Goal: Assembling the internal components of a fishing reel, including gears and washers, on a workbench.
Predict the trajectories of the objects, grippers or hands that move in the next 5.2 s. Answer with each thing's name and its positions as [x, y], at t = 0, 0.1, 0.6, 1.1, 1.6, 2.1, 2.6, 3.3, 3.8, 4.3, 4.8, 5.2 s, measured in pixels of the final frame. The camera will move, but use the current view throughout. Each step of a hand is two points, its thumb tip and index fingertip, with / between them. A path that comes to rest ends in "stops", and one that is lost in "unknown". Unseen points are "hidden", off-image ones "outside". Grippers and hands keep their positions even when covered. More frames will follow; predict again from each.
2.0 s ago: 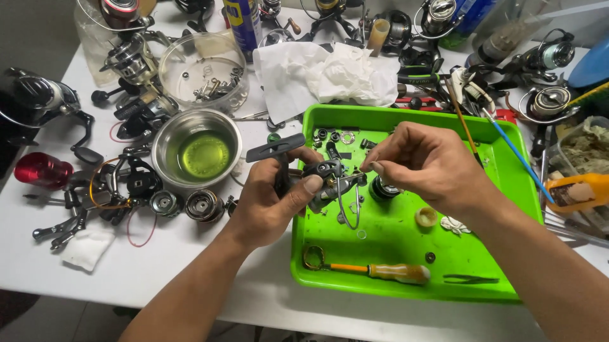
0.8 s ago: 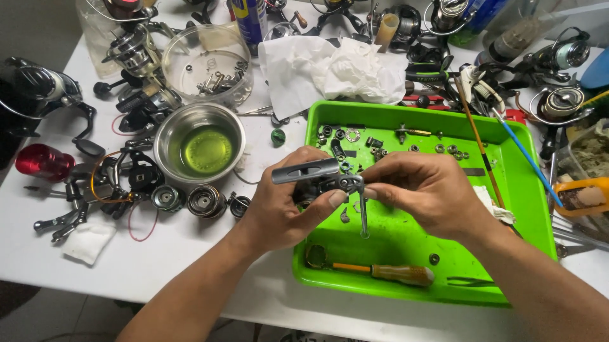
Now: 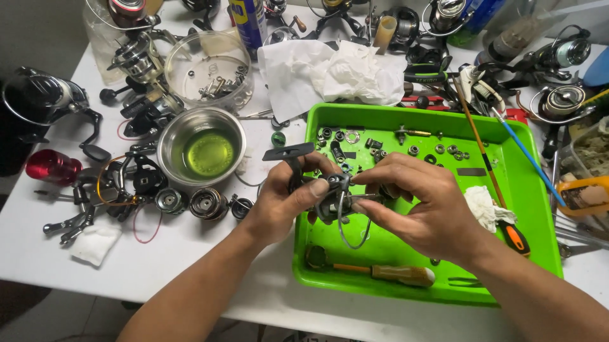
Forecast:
dark spinning reel body with wire bail: [328, 197] [323, 198] [307, 185] [300, 172] [309, 182] [313, 182] [332, 203] [340, 220] [327, 199] [333, 200] [333, 204] [334, 206]
small metal ring washer: hidden hidden hidden hidden hidden hidden [377, 173] [372, 181] [379, 182] [359, 196] hidden hidden
left hand: [325, 185]/[333, 177] [312, 174]/[324, 172] [277, 163]/[306, 156] [277, 146]/[283, 143] [296, 158]/[302, 155] [300, 161]/[304, 157] [332, 188]/[341, 176] [344, 206]/[362, 184] [323, 181]/[335, 167] [331, 185]/[340, 171] [330, 190]/[343, 171] [330, 193]/[346, 171]
right hand: [355, 206]/[356, 184] [372, 199]/[373, 181] [397, 171]/[391, 164] [371, 201]/[365, 177] [363, 221]/[368, 205] [364, 209]/[369, 192] [383, 175]/[394, 169] [373, 192]/[386, 189] [382, 198]/[378, 170] [357, 212]/[359, 188] [355, 221]/[351, 196] [355, 223]/[354, 199]

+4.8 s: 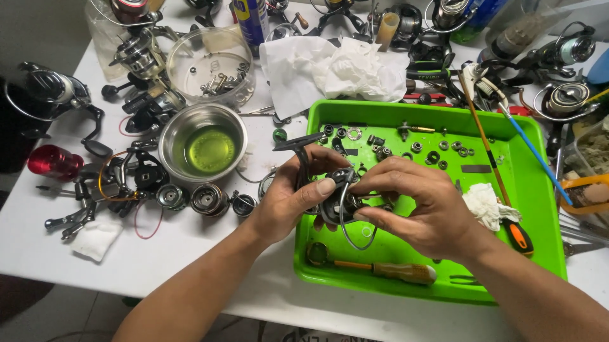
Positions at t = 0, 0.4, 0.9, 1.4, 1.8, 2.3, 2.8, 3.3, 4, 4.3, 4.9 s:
dark spinning reel body with wire bail: [335, 199] [336, 201] [337, 202] [333, 198] [323, 189] [319, 187] [298, 170] [287, 165] [203, 133] [219, 139] [345, 205]
small metal ring washer: hidden hidden hidden [373, 193] [405, 170] [400, 175] hidden hidden hidden hidden hidden
left hand: [331, 185]/[345, 166] [332, 187]/[348, 167] [331, 188]/[349, 166] [325, 180]/[342, 161] [311, 172]/[326, 150] [303, 171]/[323, 148] [270, 152]/[291, 129] [258, 148]/[278, 125] [160, 110]/[200, 104] [169, 119]/[207, 114] [328, 185]/[353, 194]
right hand: [357, 216]/[353, 191] [357, 218]/[356, 194] [357, 218]/[355, 195] [375, 203]/[371, 186] [418, 183]/[399, 152] [405, 179]/[394, 165] [359, 184]/[359, 175] [375, 160]/[385, 167] [429, 142]/[417, 129] [424, 126]/[421, 123] [401, 122]/[398, 116]

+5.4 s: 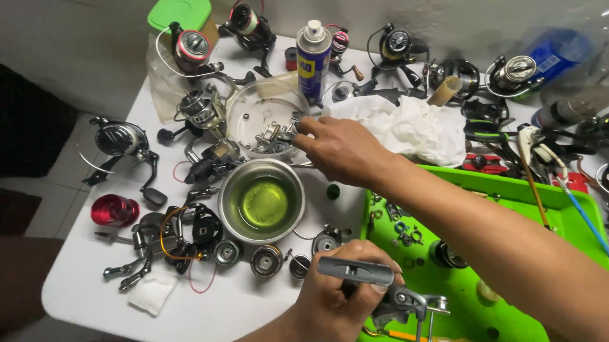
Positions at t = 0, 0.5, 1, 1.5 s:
dark spinning reel body with wire bail: [392, 299] [383, 294] [413, 297] [424, 290]
left hand: [385, 275]/[396, 272] [376, 262]/[390, 269] [416, 278]/[411, 277] [430, 263]/[404, 268]
right hand: [310, 149]/[305, 143] [297, 145]/[296, 139] [453, 181]/[438, 170] [578, 282]/[573, 261]

